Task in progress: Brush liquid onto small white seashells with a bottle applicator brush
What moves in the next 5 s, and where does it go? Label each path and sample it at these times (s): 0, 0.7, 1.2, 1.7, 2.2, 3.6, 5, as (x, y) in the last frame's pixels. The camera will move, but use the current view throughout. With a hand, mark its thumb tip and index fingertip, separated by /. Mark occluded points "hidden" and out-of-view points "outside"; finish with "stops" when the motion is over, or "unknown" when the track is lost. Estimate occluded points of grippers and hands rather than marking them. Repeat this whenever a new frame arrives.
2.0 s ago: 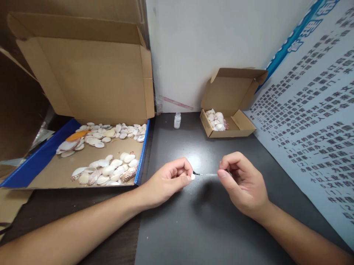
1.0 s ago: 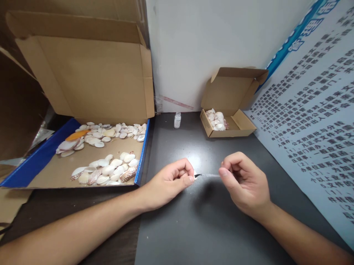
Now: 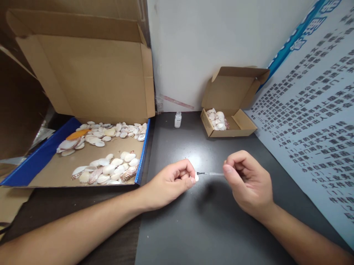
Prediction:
small white seashell: (196, 177) (196, 178) (196, 177) (194, 176) (195, 177) (193, 175) (187, 163)
applicator brush with black cap: (217, 174) (217, 173) (216, 178) (215, 172) (216, 175) (215, 176) (208, 168)
left hand: (201, 178)/(192, 182) (202, 179)/(192, 183) (201, 179)/(192, 183) (199, 178)/(191, 181) (197, 181)/(191, 183) (195, 179)/(190, 180) (188, 165)/(181, 166)
right hand: (221, 166)/(227, 174) (222, 166)/(227, 173) (221, 167)/(227, 176) (220, 165)/(226, 172) (221, 166)/(228, 175) (218, 169)/(224, 175) (212, 165)/(222, 171)

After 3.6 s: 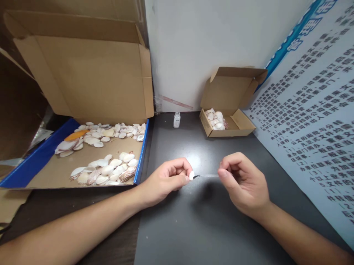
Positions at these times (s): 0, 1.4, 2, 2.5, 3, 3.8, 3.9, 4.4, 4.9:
small white seashell: (191, 175) (185, 163) stops
applicator brush with black cap: (213, 175) (206, 168) (209, 172) (206, 168) (208, 171) (205, 170) (207, 173) (206, 172) (207, 170)
left hand: (193, 178)/(189, 179) (186, 165)/(180, 166) (192, 166)/(183, 168) (188, 164)/(180, 167) stops
right hand: (217, 168)/(222, 174) (210, 165)/(220, 170) (214, 165)/(222, 173) (210, 164)/(217, 171) (213, 165)/(220, 172) (212, 165)/(220, 173) (214, 165)/(221, 173) (212, 166)/(220, 173) (213, 163)/(220, 171)

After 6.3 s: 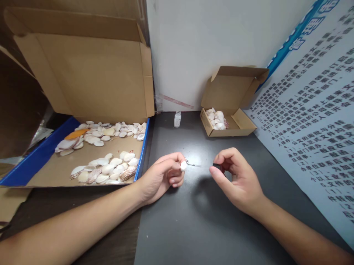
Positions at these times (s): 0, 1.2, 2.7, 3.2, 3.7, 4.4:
small white seashell: (184, 166) (185, 168) (186, 169) (187, 171) (189, 171) (190, 171)
applicator brush with black cap: (206, 167) (209, 170) (208, 174) (209, 174) (210, 173) (210, 177)
left hand: (183, 169)/(181, 169) (185, 170)/(182, 170) (187, 172)/(183, 172) (189, 173)/(185, 173) (192, 172)/(185, 173) (192, 173)/(187, 175)
right hand: (210, 168)/(219, 168) (213, 172)/(221, 170) (213, 177)/(221, 175) (213, 176)/(220, 174) (215, 177)/(222, 175) (216, 178)/(222, 176)

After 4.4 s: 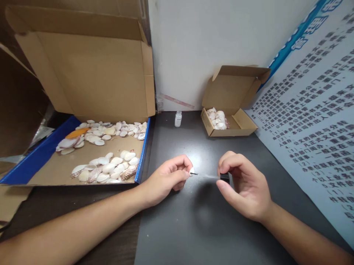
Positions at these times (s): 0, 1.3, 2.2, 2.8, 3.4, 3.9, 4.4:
applicator brush with black cap: (211, 177) (213, 176) (209, 174) (212, 167) (213, 174) (211, 172) (214, 172)

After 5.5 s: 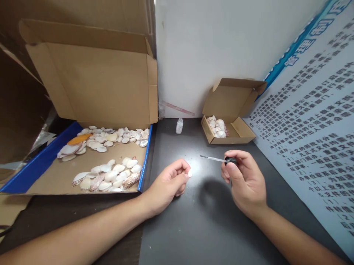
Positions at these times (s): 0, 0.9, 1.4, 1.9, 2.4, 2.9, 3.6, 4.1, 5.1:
small white seashell: (190, 173) (185, 167) (187, 169) (189, 171) (189, 172) stops
applicator brush with black cap: (219, 160) (201, 162) (205, 162) (208, 164) (207, 169) (207, 166) (208, 165) (208, 169) (209, 168)
left hand: (191, 174)/(186, 177) (186, 167)/(183, 172) (189, 170)/(184, 174) (189, 171)/(186, 176) (189, 173)/(186, 178) stops
right hand: (225, 164)/(224, 157) (209, 159)/(204, 156) (211, 159)/(207, 157) (213, 163)/(211, 161) (212, 167)/(212, 164) stops

